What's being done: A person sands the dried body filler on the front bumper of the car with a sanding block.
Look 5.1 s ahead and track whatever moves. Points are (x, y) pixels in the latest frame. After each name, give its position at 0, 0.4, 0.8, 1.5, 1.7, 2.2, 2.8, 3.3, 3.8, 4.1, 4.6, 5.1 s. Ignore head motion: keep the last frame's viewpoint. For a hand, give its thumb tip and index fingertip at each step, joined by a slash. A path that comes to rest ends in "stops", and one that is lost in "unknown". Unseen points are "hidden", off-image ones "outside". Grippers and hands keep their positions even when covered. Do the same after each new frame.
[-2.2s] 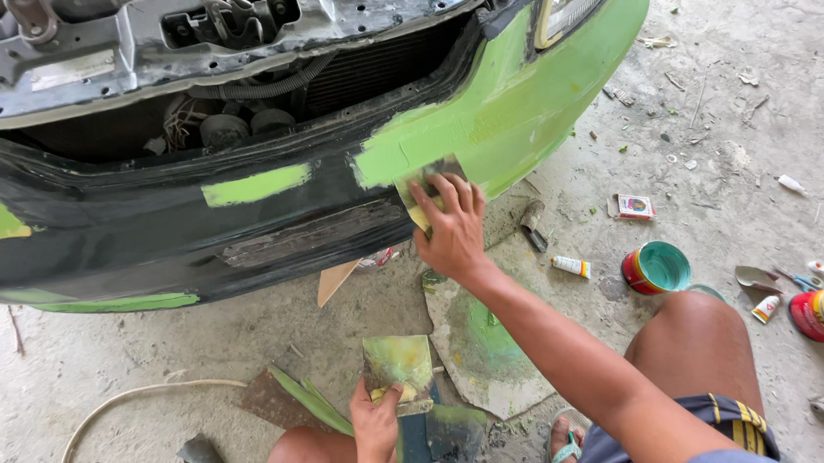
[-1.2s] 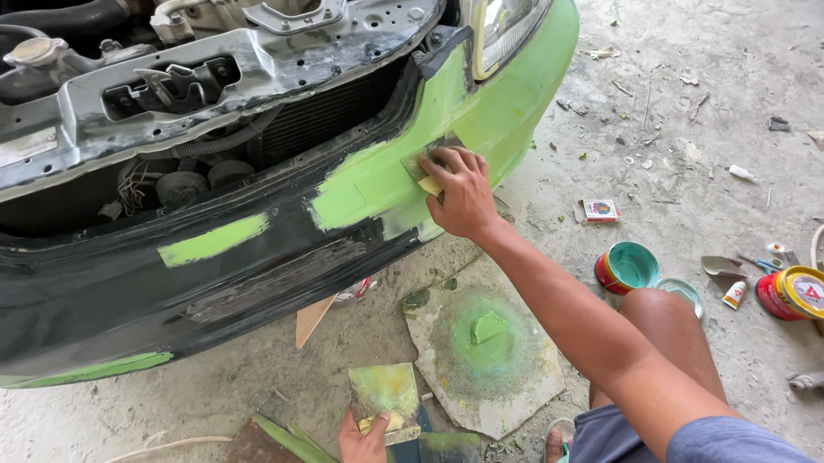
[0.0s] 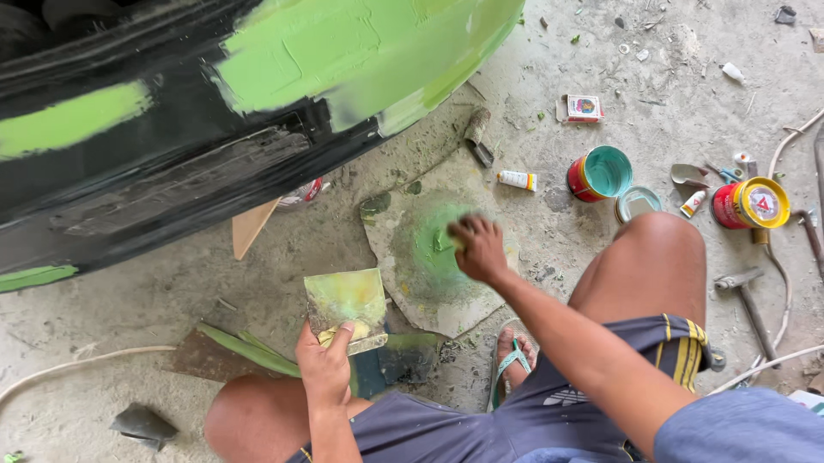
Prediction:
metal putty spreader with yellow grip: (457, 237) (455, 250) (462, 139) outside (426, 25) (389, 18) (435, 46) (386, 72) (350, 67) (361, 47) (385, 17) (404, 13)
left hand: (348, 328)/(338, 311) (355, 327)/(343, 307) (349, 317)/(334, 304) (346, 321)/(315, 310) (347, 320)/(319, 309) (346, 319)/(318, 306) (343, 324)/(318, 310) (344, 321)/(331, 308) (335, 319)/(316, 307) (336, 321)/(301, 320) (343, 317)/(304, 312) (343, 312)/(301, 313)
right hand: (461, 251)/(446, 231) (451, 276)/(441, 260) (460, 175)/(444, 135) (410, 50)/(388, 1) (419, 81)/(402, 23) (385, 78)/(366, 19) (426, 100)/(419, 46) (380, 133)/(362, 76) (335, 118)/(327, 61) (336, 97)/(339, 48) (361, 69)/(366, 19) (378, 63)/(379, 18)

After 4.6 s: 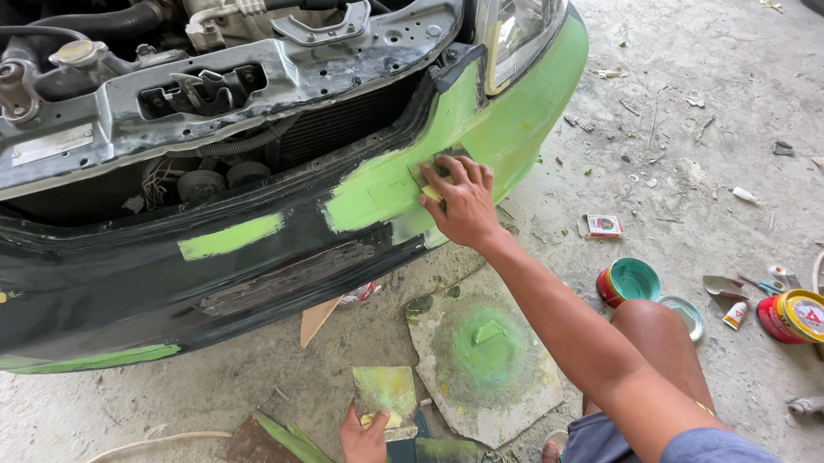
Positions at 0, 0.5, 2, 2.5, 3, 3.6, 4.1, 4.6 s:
metal putty spreader with yellow grip: (438, 175) (450, 172) (358, 212) (360, 228) (383, 232) (380, 239) (454, 210) (494, 299)
wide putty-stained metal spreader: (385, 403) (384, 400) (376, 406) (374, 407) (379, 406) (381, 404) (380, 401) (439, 356)
left hand: (389, 410)/(353, 404) (389, 405)/(350, 404) (376, 417)/(346, 412) (372, 418)/(347, 408) (378, 418)/(355, 405) (380, 415)/(366, 402) (382, 419)/(366, 402) (433, 385)/(414, 350)
right hand: (421, 205)/(425, 176) (432, 201)/(434, 175) (338, 247)/(335, 218) (340, 262)/(335, 229) (363, 270)/(362, 241) (357, 273)/(359, 243) (435, 241)/(431, 217) (531, 316)/(497, 306)

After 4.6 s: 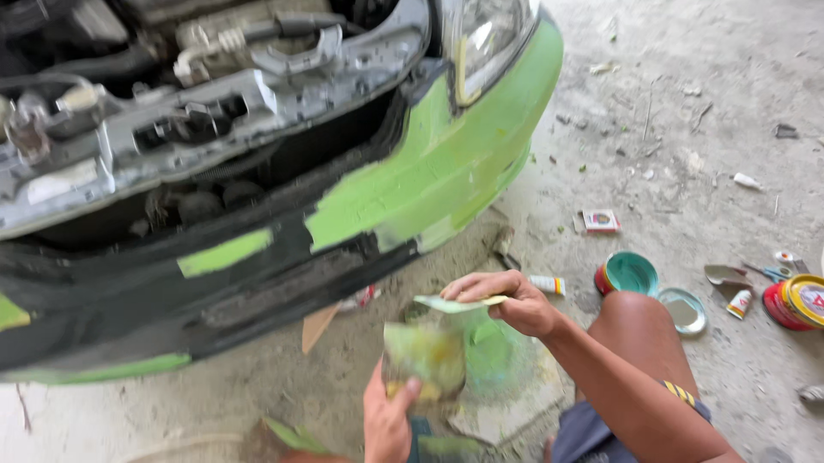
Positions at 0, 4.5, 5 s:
metal putty spreader with yellow grip: (457, 304) (441, 208) (460, 172)
right hand: (490, 319)/(461, 310) (432, 239)/(428, 212) (451, 207)/(449, 179)

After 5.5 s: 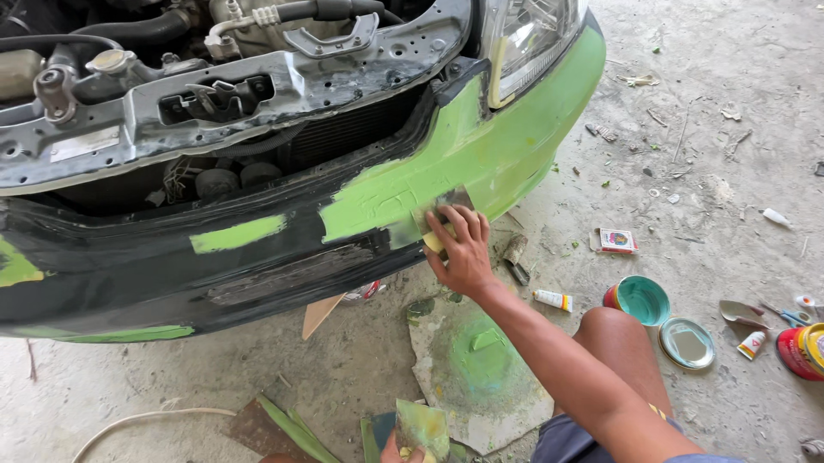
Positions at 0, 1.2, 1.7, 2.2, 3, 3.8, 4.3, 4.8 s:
metal putty spreader with yellow grip: (444, 219) (395, 237) (448, 246) (500, 323) (555, 335) (550, 344) (529, 330) (517, 341)
wide putty-stained metal spreader: (422, 431) (416, 427) (429, 402) (452, 358) (454, 353) (464, 340) (439, 336) (484, 366)
left hand: (425, 443)/(407, 425) (422, 434)/(386, 430) unknown
right hand: (429, 256)/(432, 222) (377, 274)/(382, 243) (461, 270)/(444, 246) (538, 348)/(495, 334) (606, 346)/(541, 332) (544, 402)/(537, 394) (538, 340)/(535, 324) (522, 341)/(515, 330)

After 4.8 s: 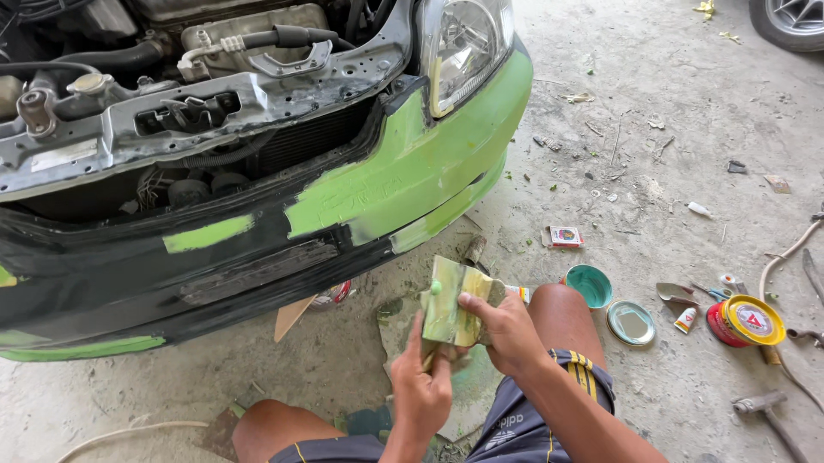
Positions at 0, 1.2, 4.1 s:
metal putty spreader with yellow grip: (457, 302) (434, 314) (471, 327)
wide putty-stained metal spreader: (431, 328) (406, 337) (440, 387)
long rusty saw blade: (224, 428) (224, 428) (269, 326)
small curled piece of pale sandpaper: (475, 248) (475, 248) (347, 286)
left hand: (441, 357)/(426, 325) (404, 351)/(399, 325) (273, 360)/(276, 371)
right hand: (460, 301)/(457, 295) (468, 333)/(448, 335) (370, 304)/(361, 291)

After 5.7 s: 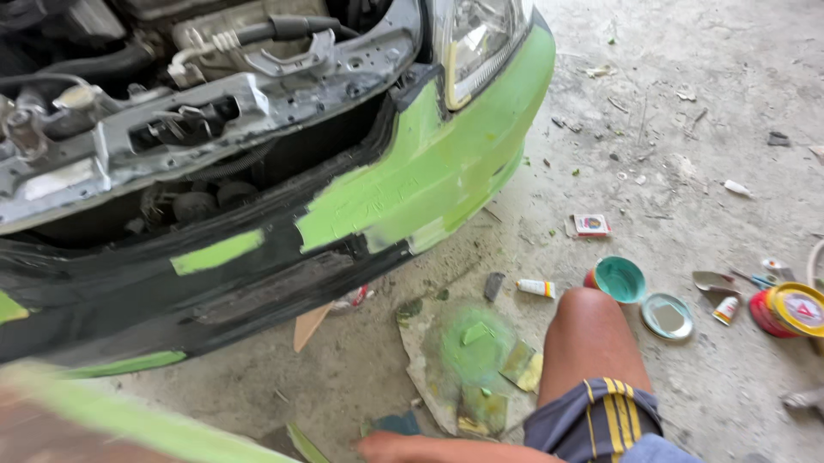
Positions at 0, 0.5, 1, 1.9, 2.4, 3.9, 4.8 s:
long rusty saw blade: hidden (375, 391) (401, 334) (394, 206) (391, 193) (384, 197) (382, 198)
right hand: outside/(343, 451) (481, 382)/(426, 319) (527, 316)/(468, 285) (484, 204)/(451, 180) (466, 189)/(438, 172) (467, 193)/(437, 172) (470, 195)/(436, 174)

